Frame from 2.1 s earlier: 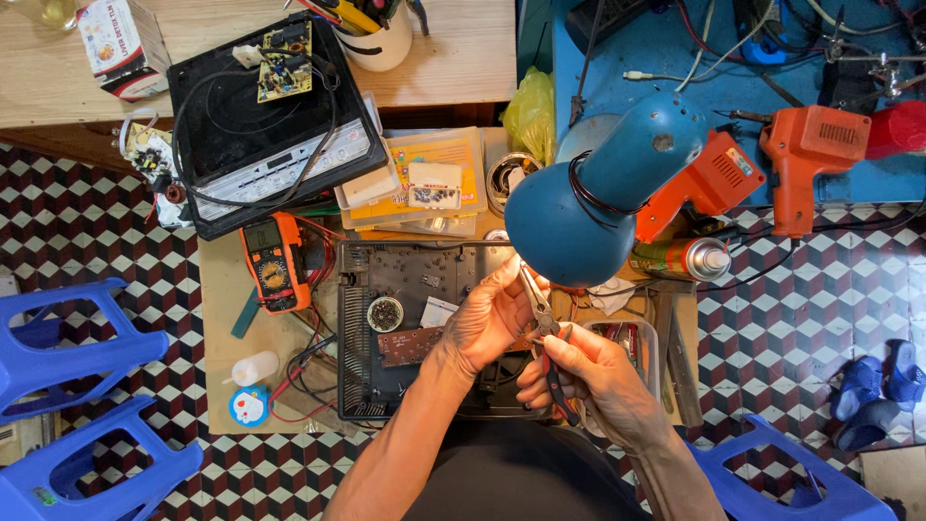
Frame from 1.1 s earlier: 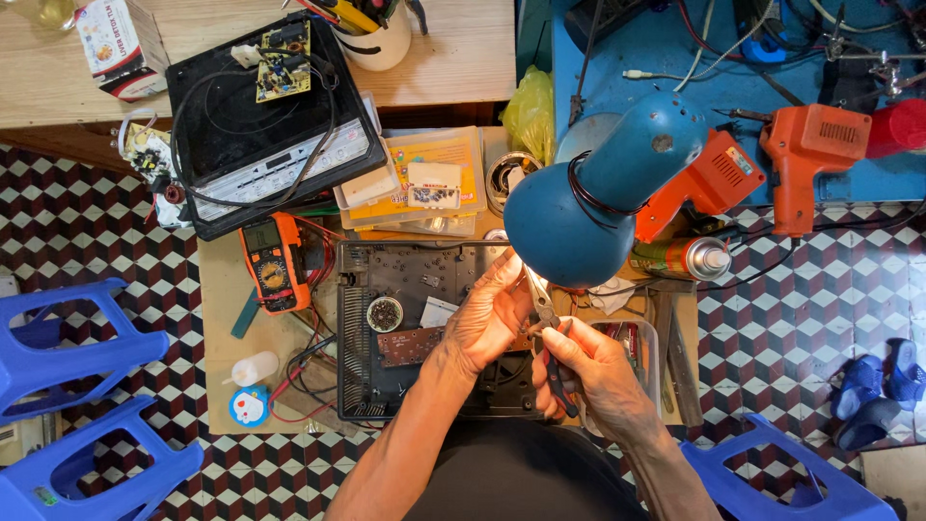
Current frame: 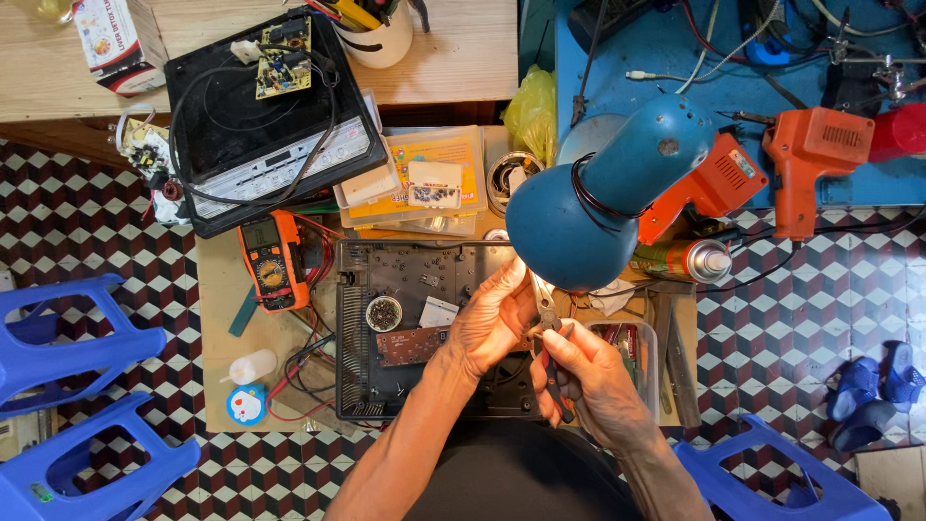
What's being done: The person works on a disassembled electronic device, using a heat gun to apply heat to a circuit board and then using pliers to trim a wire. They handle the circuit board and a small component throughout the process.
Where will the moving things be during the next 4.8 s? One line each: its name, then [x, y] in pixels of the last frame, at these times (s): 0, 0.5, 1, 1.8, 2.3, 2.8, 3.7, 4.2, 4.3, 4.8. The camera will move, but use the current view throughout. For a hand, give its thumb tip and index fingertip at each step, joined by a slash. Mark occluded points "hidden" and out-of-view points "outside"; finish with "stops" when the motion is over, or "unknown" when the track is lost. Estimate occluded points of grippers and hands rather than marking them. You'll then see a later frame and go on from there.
long-nose pliers with red and black handles: [550, 329] [551, 331] [550, 330] [551, 328] [549, 329] [548, 329] [619, 368] [602, 349] [582, 354] [549, 343]
left hand: [516, 263]/[531, 254] [512, 261]/[534, 262] [510, 262]/[529, 261] [512, 261]/[532, 259] [513, 262]/[534, 259] [514, 265]/[530, 263] [516, 277]/[528, 279] [515, 281]/[524, 279] [514, 280]/[524, 278] [510, 273]/[523, 271]
right hand: [555, 334]/[546, 351] [556, 337]/[532, 344] [557, 337]/[539, 349] [558, 334]/[541, 345] [555, 337]/[536, 351] [555, 337]/[534, 342] [612, 379]/[628, 370] [602, 377]/[589, 369] [584, 378]/[565, 365] [551, 359]/[528, 359]

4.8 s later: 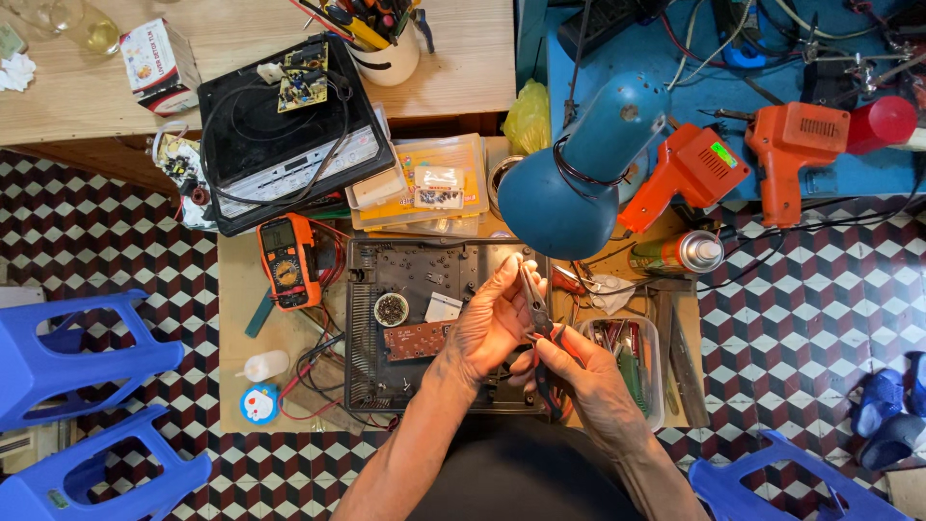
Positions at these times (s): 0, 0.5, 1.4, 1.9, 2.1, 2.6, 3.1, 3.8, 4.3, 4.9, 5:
long-nose pliers with red and black handles: [544, 329] [540, 317] [541, 315] [540, 316] [540, 316] [541, 315] [540, 314] [577, 361] [639, 357] hidden hidden
tiny electronic component: [519, 258] [517, 251] [513, 250] [514, 251] [513, 252] [515, 251] [518, 252] [533, 315] [526, 294] [466, 302] [468, 311]
orange soldering gun with green sticker: [693, 171] [693, 171] [693, 171] [693, 171] [693, 171] [693, 171] [693, 171] [693, 171] [693, 171] [714, 173] [717, 176]
left hand: [507, 265]/[520, 264] [507, 256]/[516, 257] [501, 254]/[521, 252] [501, 254]/[522, 256] [501, 253]/[523, 255] [505, 255]/[521, 255] [507, 256]/[522, 257] [521, 313]/[531, 310] [512, 298]/[516, 291] [449, 301]/[453, 298] [453, 311]/[457, 308]
right hand: [545, 342]/[525, 345] [543, 330]/[526, 334] [548, 326]/[540, 339] [543, 329]/[528, 337] [541, 327]/[526, 335] [544, 326]/[533, 342] [541, 325]/[536, 339] [579, 376]/[575, 388] [617, 373]/[629, 375] [664, 184]/[651, 194] [665, 181]/[655, 194]

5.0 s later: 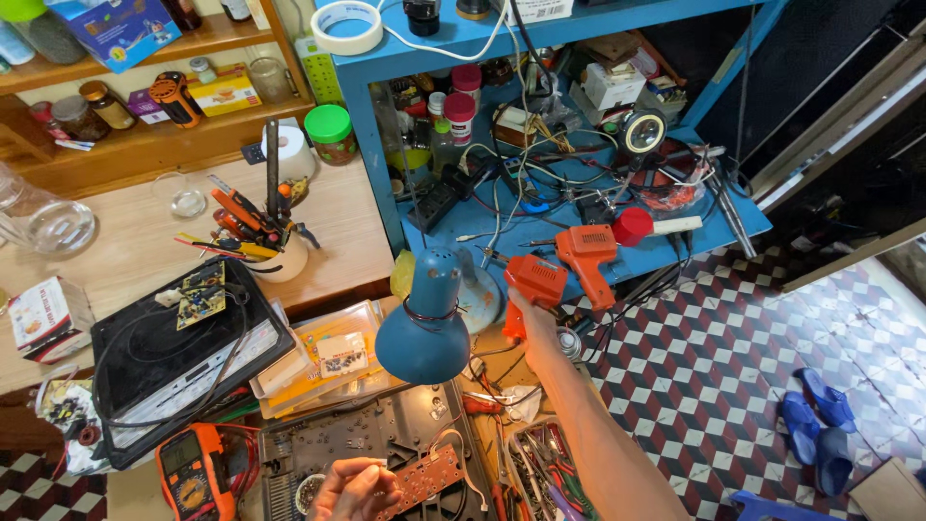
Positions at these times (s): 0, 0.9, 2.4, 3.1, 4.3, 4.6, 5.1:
tiny electronic component: [385, 465] [304, 492] outside [224, 518] [366, 400] [359, 404] [358, 405]
orange soldering gun with green sticker: [532, 285] [486, 448] [328, 505] [324, 506] [428, 454] stops
left hand: [370, 470]/[374, 466] [292, 511]/[295, 500] outside outside/[219, 518] [360, 409]/[361, 396] [356, 412]/[355, 399] [349, 413]/[355, 403]
right hand: [514, 293]/[514, 304] [475, 472]/[478, 462] outside outside [416, 475]/[420, 467] stops

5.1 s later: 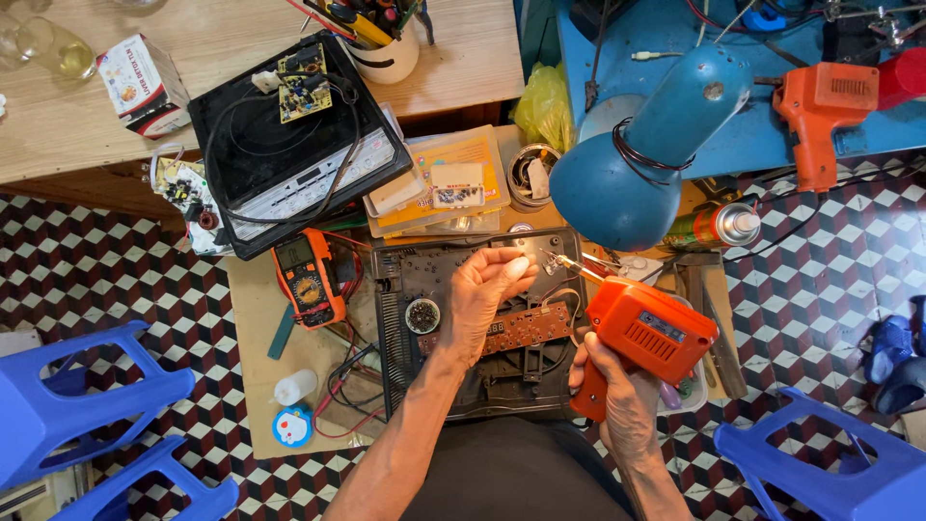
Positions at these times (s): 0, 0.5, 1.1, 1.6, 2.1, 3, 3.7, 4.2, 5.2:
orange soldering gun with green sticker: [644, 333] [649, 337] [644, 333] [642, 331] [639, 330] [640, 330] [682, 342] [681, 349] [719, 150]
left hand: [522, 264]/[523, 255] [525, 261]/[519, 246] [526, 260]/[514, 245] [526, 260]/[513, 246] [526, 260]/[514, 244] [529, 260]/[516, 246] [527, 264]/[523, 251] [524, 263]/[529, 255] [498, 303]/[501, 297]
right hand: [592, 344]/[593, 333] [597, 347]/[590, 335] [590, 347]/[591, 336] [590, 345]/[587, 336] [587, 346]/[585, 339] [587, 344]/[586, 336] [625, 345]/[623, 332] [626, 356]/[627, 343] [683, 150]/[667, 159]

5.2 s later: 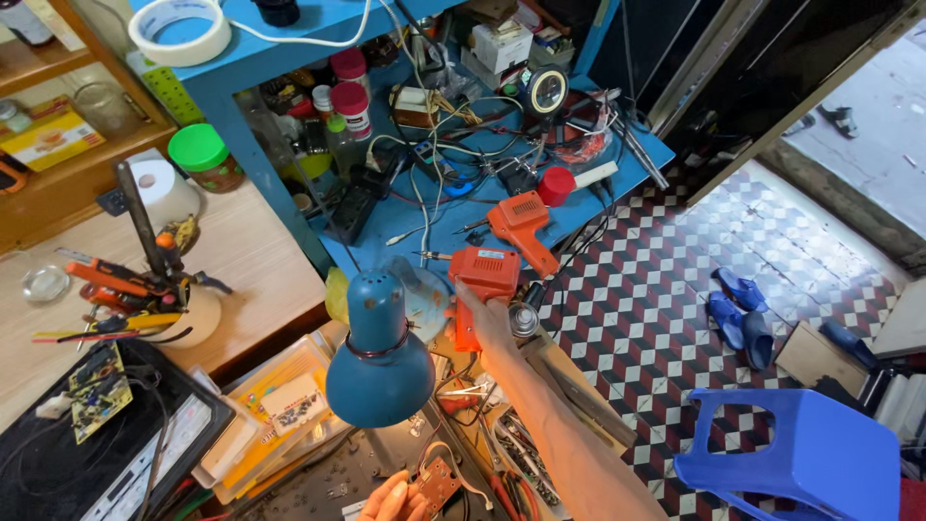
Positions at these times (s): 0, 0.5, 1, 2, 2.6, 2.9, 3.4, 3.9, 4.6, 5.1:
long brown and green circuit board: [431, 489] [431, 489] [431, 489] [431, 489] [431, 489] [431, 489] [419, 490] [421, 487] [413, 496] [406, 500]
left hand: [403, 480]/[406, 469] [362, 502]/[364, 490] outside [334, 509]/[326, 481] outside outside outside outside outside outside
right hand: [461, 287]/[458, 294] [460, 267]/[466, 275] [475, 404]/[481, 392] outside outside outside outside outside outside outside

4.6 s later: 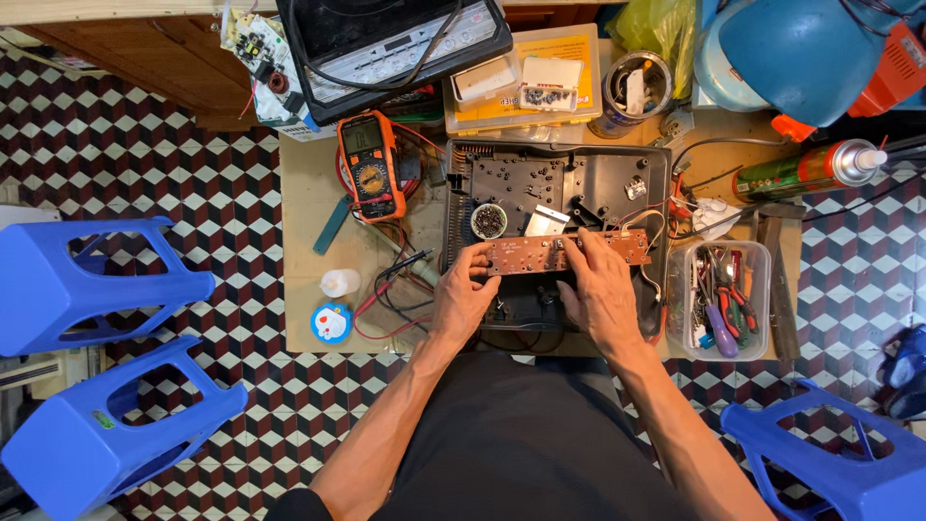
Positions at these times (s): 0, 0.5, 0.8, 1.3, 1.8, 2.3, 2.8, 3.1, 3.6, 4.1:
long brown and green circuit board: [564, 253] [579, 244] [629, 254] [656, 254] [646, 247] [635, 250] [604, 255] [564, 274] [563, 286] [567, 292]
left hand: [499, 279]/[486, 244] [518, 244]/[518, 223] [597, 205]/[593, 168] [652, 185]/[655, 179] [668, 177]/[668, 174] [655, 170]/[656, 173] [634, 176]/[626, 181] [582, 197]/[577, 205] [573, 208]/[567, 216] [575, 216]/[571, 220]
right hand: [565, 285]/[570, 242] [598, 263]/[595, 227] [650, 263]/[635, 247] [687, 245]/[665, 233] [678, 241]/[659, 231] [666, 236]/[648, 233] [629, 247]/[612, 243] [609, 276]/[593, 261] [723, 256]/[708, 255] [705, 252]/[692, 252]

